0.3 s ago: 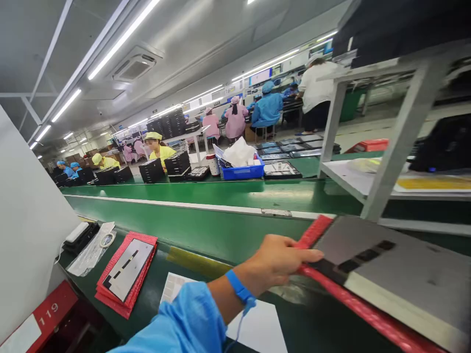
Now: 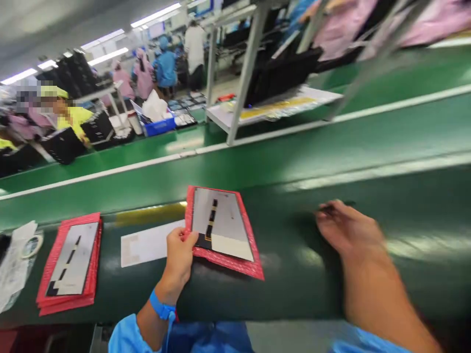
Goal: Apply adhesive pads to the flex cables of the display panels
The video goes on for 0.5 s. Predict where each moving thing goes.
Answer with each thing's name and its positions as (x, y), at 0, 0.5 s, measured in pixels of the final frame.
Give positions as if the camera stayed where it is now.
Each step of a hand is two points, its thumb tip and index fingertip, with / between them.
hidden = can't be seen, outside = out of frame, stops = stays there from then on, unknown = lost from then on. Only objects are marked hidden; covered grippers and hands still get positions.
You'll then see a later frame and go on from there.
display panel on red bubble wrap: (220, 227) (234, 232)
black tweezers: (335, 206) (323, 232)
left hand: (201, 230)/(198, 234) (206, 267)/(209, 264)
right hand: (324, 177)/(318, 183) (310, 226)/(322, 227)

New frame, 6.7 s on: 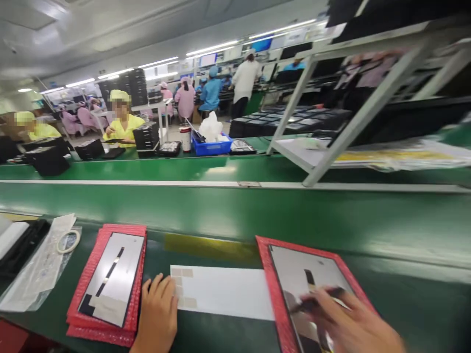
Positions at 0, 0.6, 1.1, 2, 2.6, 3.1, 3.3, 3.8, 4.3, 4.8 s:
black tweezers: hidden (222, 273) (220, 279) (219, 277) (221, 277) (219, 278) (219, 279) (220, 281) (387, 313) (424, 340)
small beige adhesive pad: (190, 303) (190, 303) (190, 303) (190, 303) (190, 303) (190, 303) (199, 298) (200, 297) (349, 328) outside
left hand: (170, 294)/(179, 281) (192, 296)/(193, 278) (202, 311)/(200, 284) (206, 314)/(203, 285) (206, 310)/(204, 285) (209, 316)/(206, 286) (210, 319)/(207, 287) (207, 324)/(206, 285) (204, 299)/(205, 273) outside/(360, 352)

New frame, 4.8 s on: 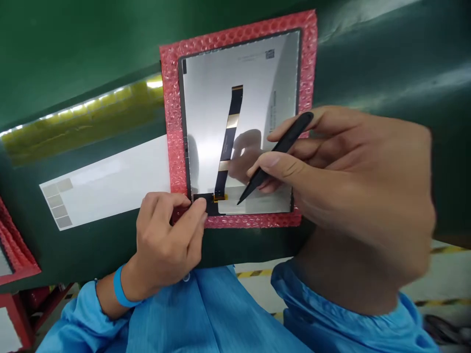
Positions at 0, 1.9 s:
black tweezers: (275, 157) (271, 147)
right hand: (253, 159)/(268, 145) (245, 154)/(254, 147)

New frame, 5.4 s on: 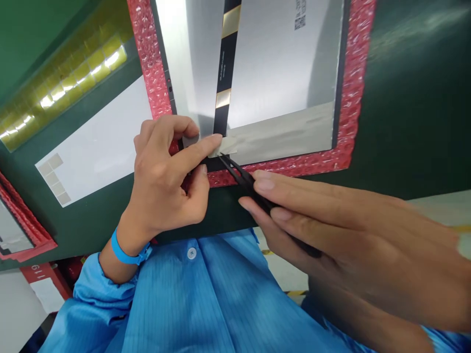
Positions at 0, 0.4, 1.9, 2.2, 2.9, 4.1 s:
black tweezers: (266, 203) (255, 205) (304, 196) hidden hidden (419, 66)
small beige adhesive pad: (218, 149) (204, 159) (199, 177) (199, 176) (209, 159) hidden
left hand: (198, 166)/(223, 147) (191, 167)/(222, 151) (202, 164)/(223, 153) (199, 163)/(222, 150) (199, 170)/(217, 151) (219, 193)/(210, 150)
right hand: (246, 214)/(248, 218) (238, 212)/(247, 231) (253, 189)/(267, 201) unknown

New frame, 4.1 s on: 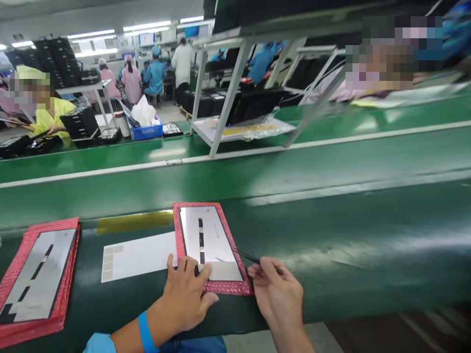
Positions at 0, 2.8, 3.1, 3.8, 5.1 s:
display panel on red bubble wrap: (210, 245) (56, 278) (53, 280) (44, 266) (44, 266)
black tweezers: (259, 262) hidden hidden (135, 234) (185, 211)
right hand: (258, 258)/(263, 263) (67, 268)/(75, 267) (66, 262)/(75, 265) (126, 231)/(137, 230) (181, 213)/(184, 211)

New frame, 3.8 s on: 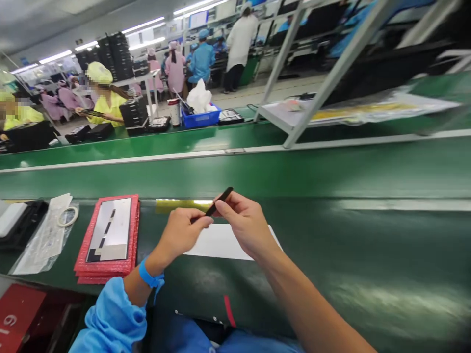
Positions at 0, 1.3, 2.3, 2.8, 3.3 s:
black tweezers: (214, 206) (260, 195) stops
left hand: (212, 218)/(209, 229) (233, 215)/(237, 212) stops
right hand: (214, 198)/(215, 203) (254, 197)/(257, 195) (255, 199)/(255, 195) stops

